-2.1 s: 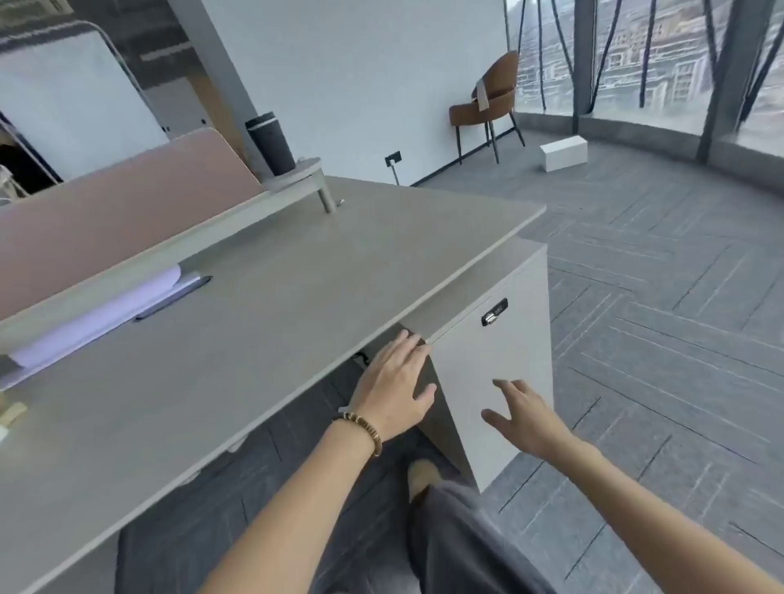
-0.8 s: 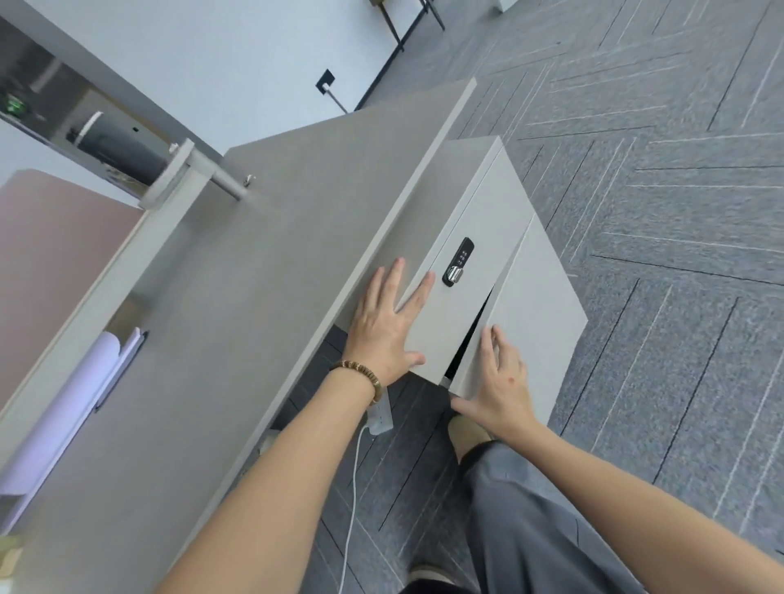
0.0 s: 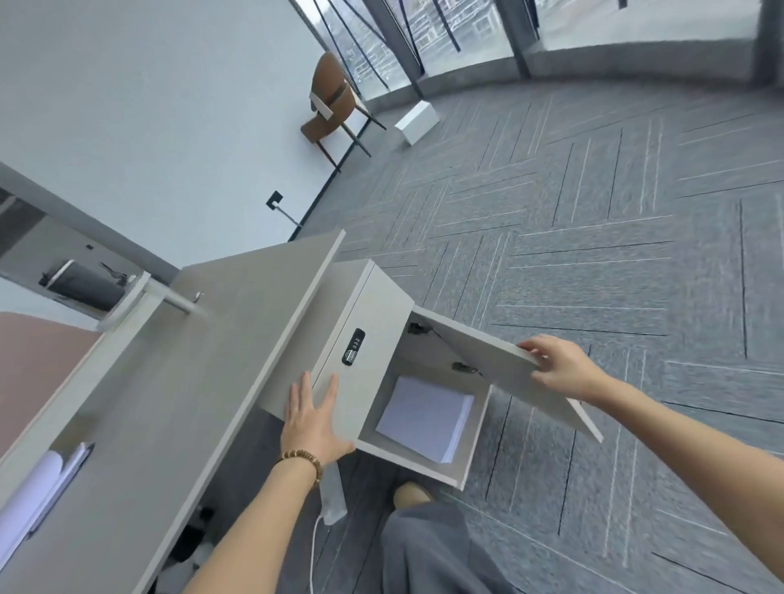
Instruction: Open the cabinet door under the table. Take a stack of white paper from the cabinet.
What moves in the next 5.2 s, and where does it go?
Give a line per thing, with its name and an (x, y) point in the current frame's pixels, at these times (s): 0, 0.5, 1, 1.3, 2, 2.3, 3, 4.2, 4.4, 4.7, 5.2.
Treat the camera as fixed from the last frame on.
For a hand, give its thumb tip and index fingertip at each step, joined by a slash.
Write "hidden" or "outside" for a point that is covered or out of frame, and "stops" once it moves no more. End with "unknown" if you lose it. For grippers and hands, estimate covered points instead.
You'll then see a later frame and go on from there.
grey cabinet door: (512, 372) (510, 347) (525, 331) stops
stack of white paper: (425, 419) (425, 419) (425, 419) (425, 419) (425, 419) (425, 419) (426, 414) (466, 440) (465, 440) (461, 438) (429, 431)
left hand: (354, 440)/(331, 371) (364, 437)/(332, 372) (388, 423)/(358, 387) (408, 432)/(379, 406) (450, 431)/(424, 419) (451, 430)/(421, 432) (449, 430)/(420, 450) (484, 471)/(473, 485) (482, 472)/(473, 476) (468, 465)/(457, 465) (426, 461)/(418, 449)
right hand: (532, 376)/(517, 354) (496, 342)/(515, 291) (449, 385)/(458, 358) (444, 398)/(456, 380) (456, 407)/(461, 394) (459, 406)/(464, 393) (454, 406)/(464, 395) (498, 439)/(506, 433) (490, 437)/(500, 425) (489, 440)/(494, 424) (460, 426)/(465, 409)

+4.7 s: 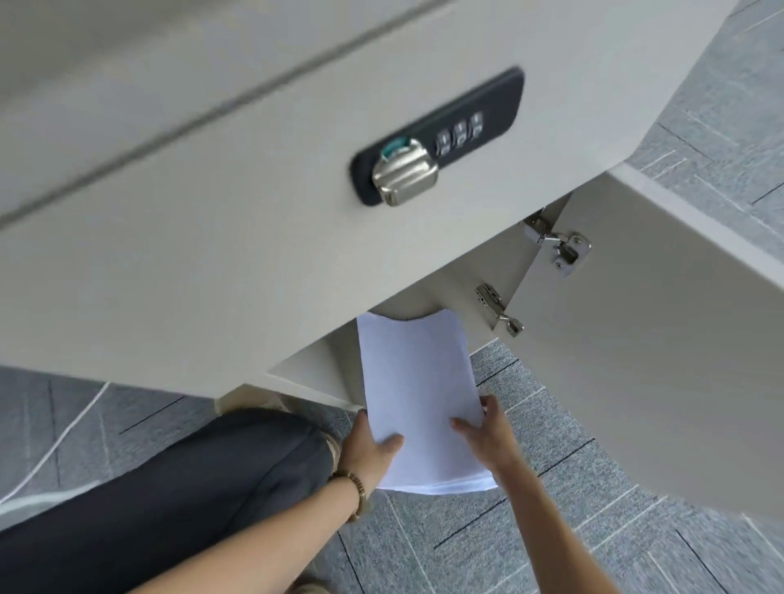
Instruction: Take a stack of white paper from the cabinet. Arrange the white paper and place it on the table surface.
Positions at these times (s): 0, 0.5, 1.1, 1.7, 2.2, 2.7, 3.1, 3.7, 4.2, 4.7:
stack of white paper: (420, 402) (429, 493) hidden hidden hidden hidden hidden hidden hidden hidden
left hand: (401, 440)/(385, 420) (367, 540)/(365, 487) unknown
right hand: (452, 426)/(472, 406) (496, 532)/(521, 478) unknown

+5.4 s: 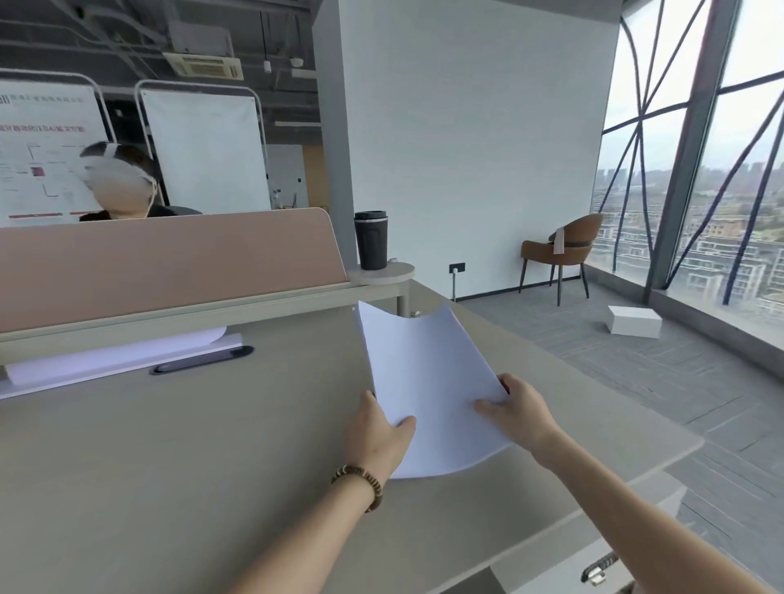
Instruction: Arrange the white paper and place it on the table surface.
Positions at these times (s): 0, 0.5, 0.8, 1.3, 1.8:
stack of white paper: (431, 392) (438, 371) (442, 365) stops
left hand: (410, 416)/(389, 410) (422, 384)/(400, 382) (420, 373)/(396, 372) (421, 367)/(397, 372) (424, 366)/(395, 365)
right hand: (477, 403)/(484, 396) (479, 376)/(477, 370) (481, 367)/(483, 366) (479, 361)/(485, 361) (481, 354)/(496, 344)

